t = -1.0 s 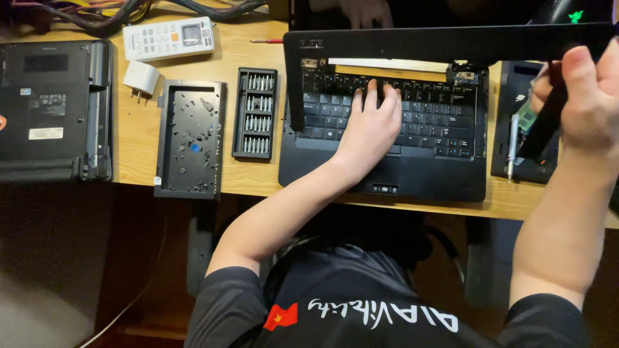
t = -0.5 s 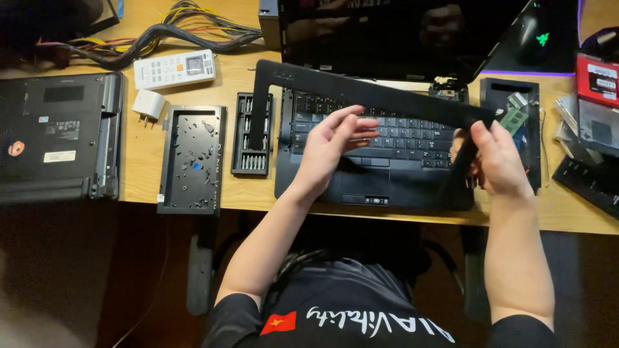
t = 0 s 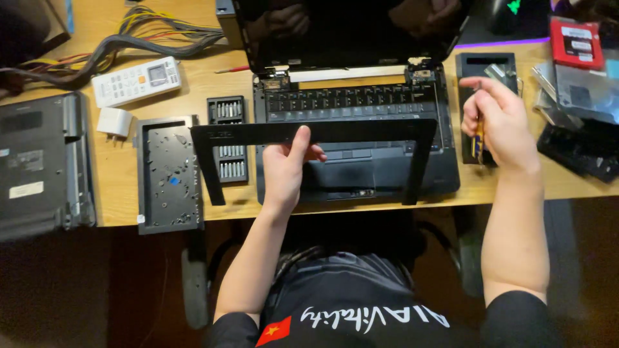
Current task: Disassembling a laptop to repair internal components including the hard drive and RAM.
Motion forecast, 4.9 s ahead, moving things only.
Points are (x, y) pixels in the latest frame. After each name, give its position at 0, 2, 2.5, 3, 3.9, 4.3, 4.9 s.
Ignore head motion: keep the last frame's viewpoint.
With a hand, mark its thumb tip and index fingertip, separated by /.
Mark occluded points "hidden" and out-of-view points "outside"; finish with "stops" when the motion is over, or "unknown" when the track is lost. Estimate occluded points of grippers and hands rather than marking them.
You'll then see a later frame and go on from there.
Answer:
black plastic screen bezel: (314, 131) outside hidden hidden (589, 33) stops
yellow-handled screwdriver: (479, 138) (454, 118) stops
left hand: (306, 132)/(317, 147) (376, 171)/(383, 163) (383, 169)/(390, 160) (366, 174)/(374, 165) (433, 183)/(442, 176) (434, 183)/(442, 175) (439, 183)/(447, 176)
right hand: (475, 93)/(455, 88) outside unknown

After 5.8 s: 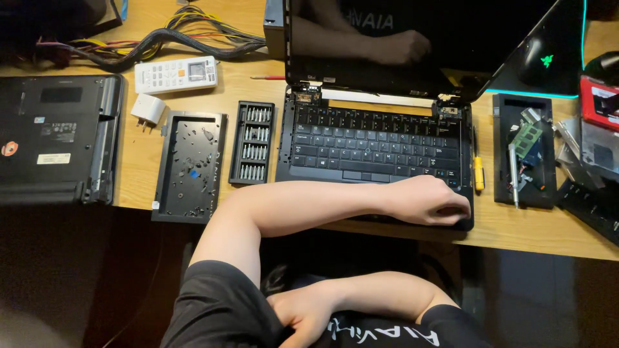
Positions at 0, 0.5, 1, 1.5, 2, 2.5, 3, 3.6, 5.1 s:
silver precision screwdriver: (514, 174) (514, 174) (514, 174) (514, 174) (514, 174) (514, 174) (521, 159) (415, 202) (389, 195)
left hand: (457, 221)/(463, 216) (455, 220)/(460, 216) (453, 224)/(459, 219) (449, 223)/(449, 217) (353, 220)/(365, 176) (350, 218)/(352, 174) (349, 219)/(354, 177) (404, 214)/(417, 191) (374, 182)/(372, 174)
right hand: outside (278, 314)/(260, 326) (294, 343)/(294, 337) outside (409, 264)/(402, 220) (407, 219)/(409, 190) (522, 189)/(532, 186) (421, 207)/(421, 200) (400, 203)/(387, 204)

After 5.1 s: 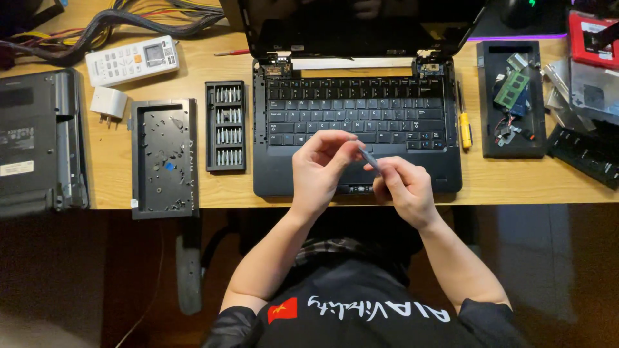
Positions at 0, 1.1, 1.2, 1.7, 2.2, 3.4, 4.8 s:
silver precision screwdriver: (372, 160) (390, 156) (391, 158) (420, 139) (482, 74) (457, 61) (457, 52)
left hand: (354, 148)/(352, 139) (351, 154)/(356, 145) (351, 154)/(356, 146) (362, 151)/(367, 129) (376, 146)/(372, 122) (408, 142)/(417, 98) (408, 141)/(417, 97)
right hand: (384, 167)/(371, 169) (395, 158)/(389, 148) (395, 156)/(386, 148) (428, 144)/(421, 136) (485, 70)/(487, 68) (462, 58)/(466, 55) (451, 56)/(455, 34)

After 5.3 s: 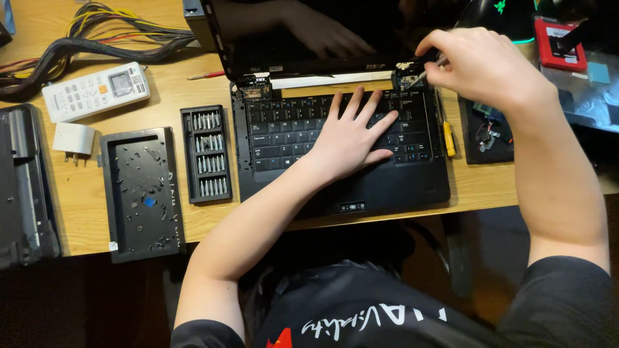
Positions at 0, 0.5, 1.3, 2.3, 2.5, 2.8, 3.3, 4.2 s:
silver precision screwdriver: (427, 72) (432, 68) (432, 72) (430, 85) (432, 85) (440, 93) (395, 122) (358, 135)
tiny hinge screw: hidden hidden hidden (390, 103) (392, 103) (392, 106) (399, 156) (368, 169)
left hand: (390, 155)/(395, 112) (392, 155)/(397, 112) (391, 155)/(396, 111) (389, 113)/(385, 105) (389, 110)/(384, 104) (387, 111)/(384, 105) (387, 168)/(391, 162) (364, 185)/(364, 174)
right hand: (428, 65)/(429, 50) (425, 67)/(431, 51) (435, 67)/(435, 58) (436, 83)/(434, 71) (438, 83)/(438, 72) (451, 91)/(449, 82) (412, 144)/(404, 135) (370, 157)/(367, 149)

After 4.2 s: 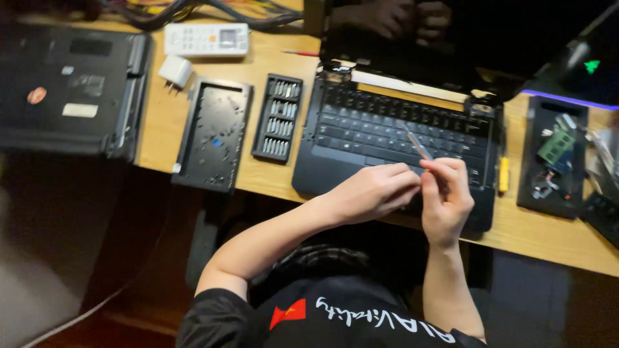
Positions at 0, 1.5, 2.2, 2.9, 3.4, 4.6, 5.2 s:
silver precision screwdriver: (420, 148) (426, 143) (415, 112) (356, 67) (355, 65) (342, 71) (342, 71)
tiny hinge screw: (421, 181) (226, 112) hidden hidden hidden hidden hidden
left hand: (412, 194)/(415, 184) (222, 115)/(218, 109) (292, 142)/(289, 137) (358, 140)/(347, 105) (359, 138)/(348, 103) (361, 140)/(352, 105) (361, 140)/(353, 106)
right hand: (424, 172)/(424, 164) (419, 165)/(421, 159) (415, 115)/(416, 103) (362, 65)/(358, 57) (358, 64)/(355, 57) (339, 57)/(339, 50) (340, 62)/(343, 52)

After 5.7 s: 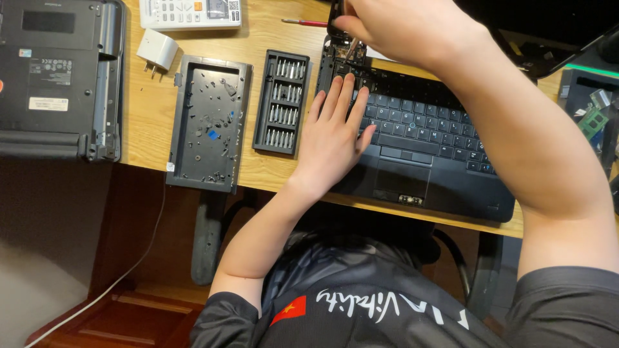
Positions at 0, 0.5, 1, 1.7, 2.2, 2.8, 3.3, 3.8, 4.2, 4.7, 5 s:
silver precision screwdriver: (354, 43) (357, 39) (354, 43) (359, 29) (417, 66) (477, 138) (476, 166) (447, 189) (443, 203) (448, 212) (449, 213)
tiny hinge screw: hidden hidden hidden (346, 38) hidden hidden (418, 159) (427, 180) (425, 183) (424, 191) (423, 190)
left hand: (371, 127)/(362, 88) (370, 125)/(362, 85) (342, 67)/(335, 64) (344, 55)/(339, 49) (339, 57)/(333, 49) (347, 53)/(335, 47) (412, 156)/(408, 160) (418, 181)/(420, 179) (415, 186)/(419, 182) (417, 194)/(419, 193) (415, 192)/(417, 192)
right hand: (345, 37)/(351, 19) (354, 40)/(351, 23) (352, 34)/(353, 19) (361, 39)/(357, 23) (427, 69)/(419, 47) (491, 143)/(488, 134) (466, 174)/(460, 170) (428, 190)/(440, 183) (423, 192)/(434, 185) stops

